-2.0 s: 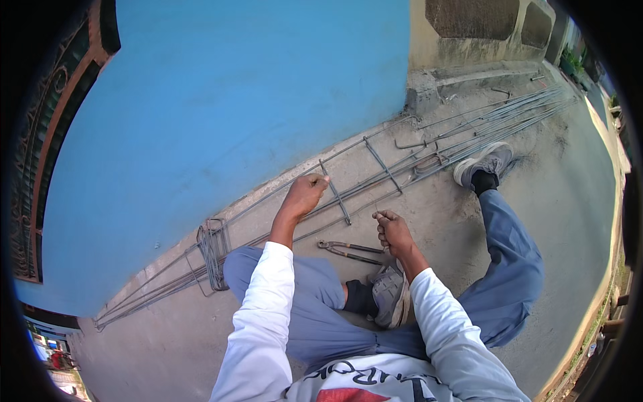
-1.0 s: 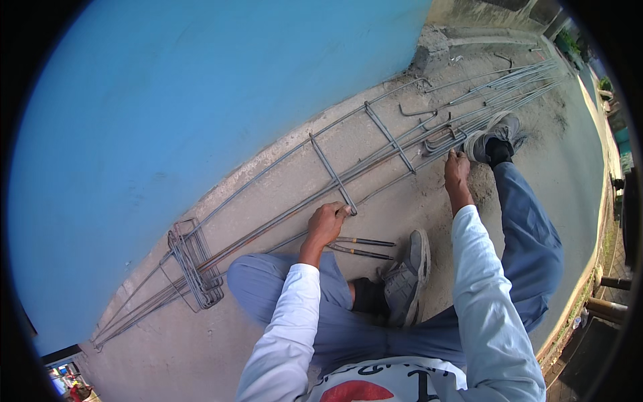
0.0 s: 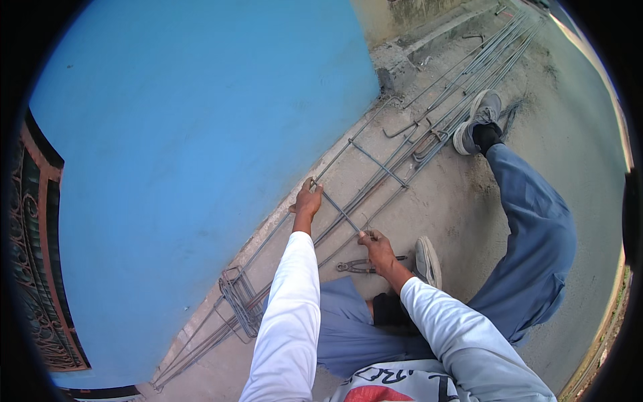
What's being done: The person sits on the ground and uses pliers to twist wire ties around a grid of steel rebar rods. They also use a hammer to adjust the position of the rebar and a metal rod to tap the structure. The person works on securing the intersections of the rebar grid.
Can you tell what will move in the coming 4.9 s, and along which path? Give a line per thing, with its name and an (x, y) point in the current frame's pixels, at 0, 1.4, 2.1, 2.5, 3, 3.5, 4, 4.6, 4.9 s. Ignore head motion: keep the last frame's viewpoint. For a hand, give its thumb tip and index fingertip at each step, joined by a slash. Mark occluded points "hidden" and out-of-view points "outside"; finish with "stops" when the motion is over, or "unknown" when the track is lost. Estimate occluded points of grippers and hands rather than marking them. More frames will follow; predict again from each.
rectangular steel rebar stirrup: (337, 208) (350, 212) (350, 212) (350, 212) (350, 212) (344, 203) (336, 203) (337, 208) (336, 209)
thin tie wire: (367, 230) hidden hidden hidden hidden (435, 179) (406, 170) hidden hidden
left hand: (322, 186)/(310, 178) (357, 141)/(348, 140) (346, 146)/(340, 145) (349, 139)/(343, 141) (351, 141)/(341, 140) (338, 192)/(329, 188) (360, 220)/(354, 225) (333, 194)/(324, 206) (333, 198)/(334, 202)
right hand: (360, 233)/(361, 235) (403, 183)/(405, 192) (395, 185)/(400, 191) (394, 183)/(397, 192) (397, 183)/(398, 195) (435, 179)/(432, 181) (407, 173)/(402, 178) (362, 224)/(358, 229) (359, 231)/(356, 235)

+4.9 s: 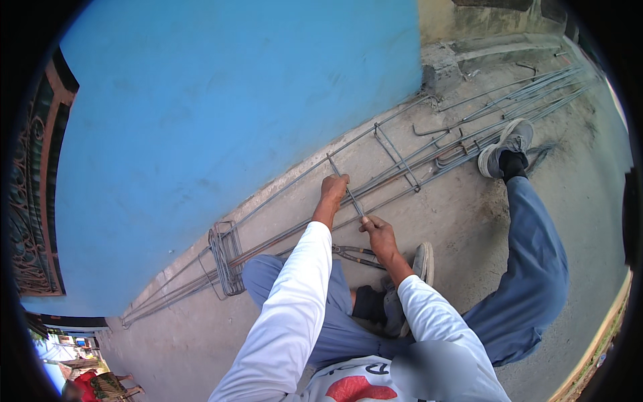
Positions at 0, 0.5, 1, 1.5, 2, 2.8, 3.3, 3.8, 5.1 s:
left hand: (348, 179)/(347, 183) (344, 179)/(345, 173) (348, 176)/(348, 173) (333, 168)/(328, 167) (332, 154)/(328, 161) (333, 154)/(331, 157) (347, 209)/(343, 198) (344, 209)/(341, 197) (369, 205)/(365, 216)

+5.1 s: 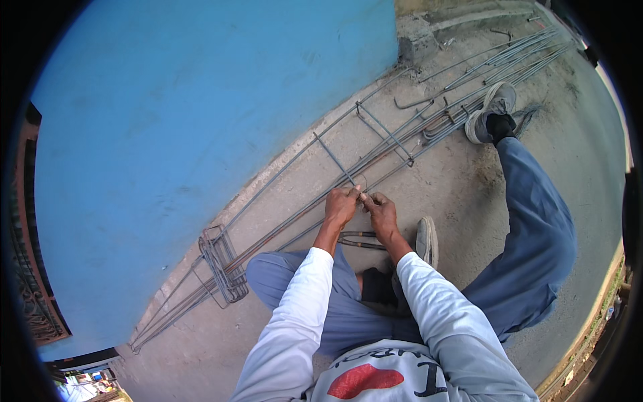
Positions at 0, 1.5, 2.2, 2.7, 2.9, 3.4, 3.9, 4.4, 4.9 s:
right hand: (363, 195)/(363, 202) (368, 189)/(362, 188) (362, 175)/(360, 181) (369, 181)/(365, 189) (363, 177)/(360, 185) (357, 180)/(355, 184) (362, 193)/(362, 192) (363, 198)/(369, 197) (364, 198)/(370, 200)

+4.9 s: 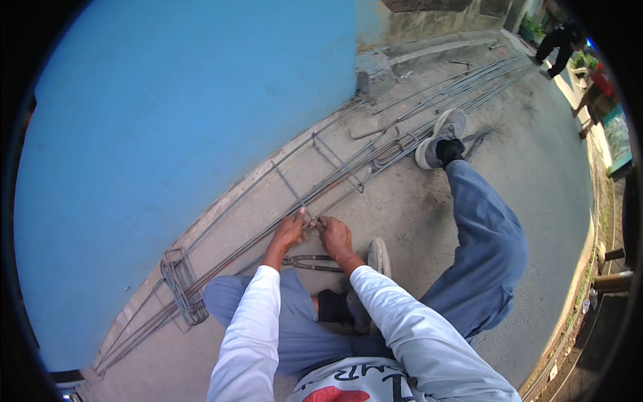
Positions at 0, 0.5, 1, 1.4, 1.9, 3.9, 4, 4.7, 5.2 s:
steel pliers with dark handles: (311, 262) (311, 262) (311, 262) (311, 262) (311, 262) (305, 266) (304, 266) (244, 198) (235, 188)
rectangular steel rebar stirrup: (290, 188) (282, 190) (289, 193) (287, 188) (287, 189) (282, 200) stops
left hand: (305, 209)/(305, 223) (292, 213)/(289, 212) (291, 215)/(296, 217) (305, 221)/(305, 214) (313, 221)/(311, 215) (205, 321)/(197, 319) (211, 327)/(202, 325) (255, 348)/(234, 343) (255, 350)/(237, 345)
right hand: (315, 225)/(321, 227) (304, 222)/(309, 224) (313, 227)/(313, 225) (312, 222)/(318, 224) (316, 226)/(318, 227) (331, 271)/(326, 253) (332, 271)/(326, 254) (292, 193)/(301, 190) (270, 170)/(275, 172)

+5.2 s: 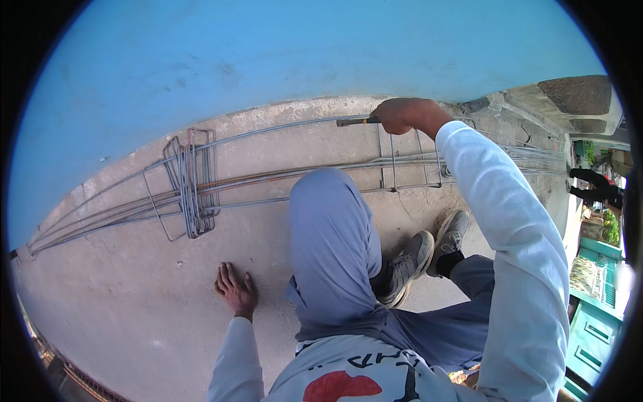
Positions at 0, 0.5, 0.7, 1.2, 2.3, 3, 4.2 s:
steel pliers with dark handles: (368, 121) (365, 135) (360, 137) (373, 151) (486, 117) (462, 121) (458, 137)
rectangular steel rebar stirrup: (387, 158) (387, 158) (387, 158) (387, 158) (398, 129) (378, 148) (385, 147)
left hand: (245, 277)/(226, 265) (243, 280)/(226, 268) (238, 281)/(224, 273) (345, 69)/(329, 79) (390, 136)/(383, 144) (368, 170)/(349, 176) (285, 155)/(280, 167)
right hand: (390, 121)/(386, 122) (381, 146)/(381, 145) (381, 152)/(374, 144) (389, 166)/(379, 161) (484, 130)/(479, 127) (467, 132)/(457, 130) (464, 148)/(450, 137)

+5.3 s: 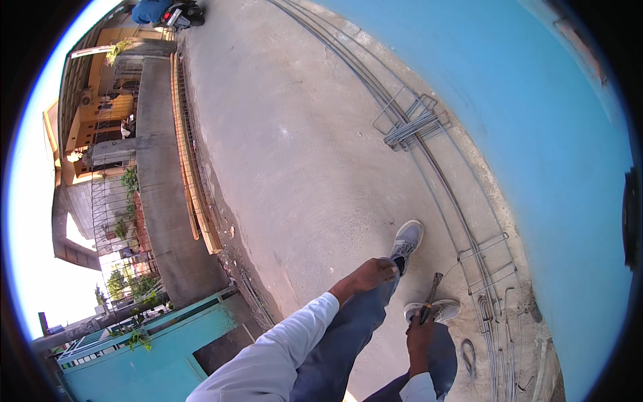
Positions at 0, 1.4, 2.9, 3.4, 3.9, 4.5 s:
steel pliers with dark handles: (430, 299) (270, 316) (192, 162) (175, 94) (192, 54) (238, 67)
left hand: (396, 270)/(393, 273) (275, 309)/(278, 316) (194, 152)/(196, 162) (181, 86)/(179, 92) (202, 47)/(197, 51) (248, 63)/(245, 67)
right hand: (413, 315)/(420, 310) (460, 197)/(461, 198) (283, 25)/(287, 30) (269, 42)/(271, 48) (233, 69)/(237, 74) (314, 62)/(316, 65)

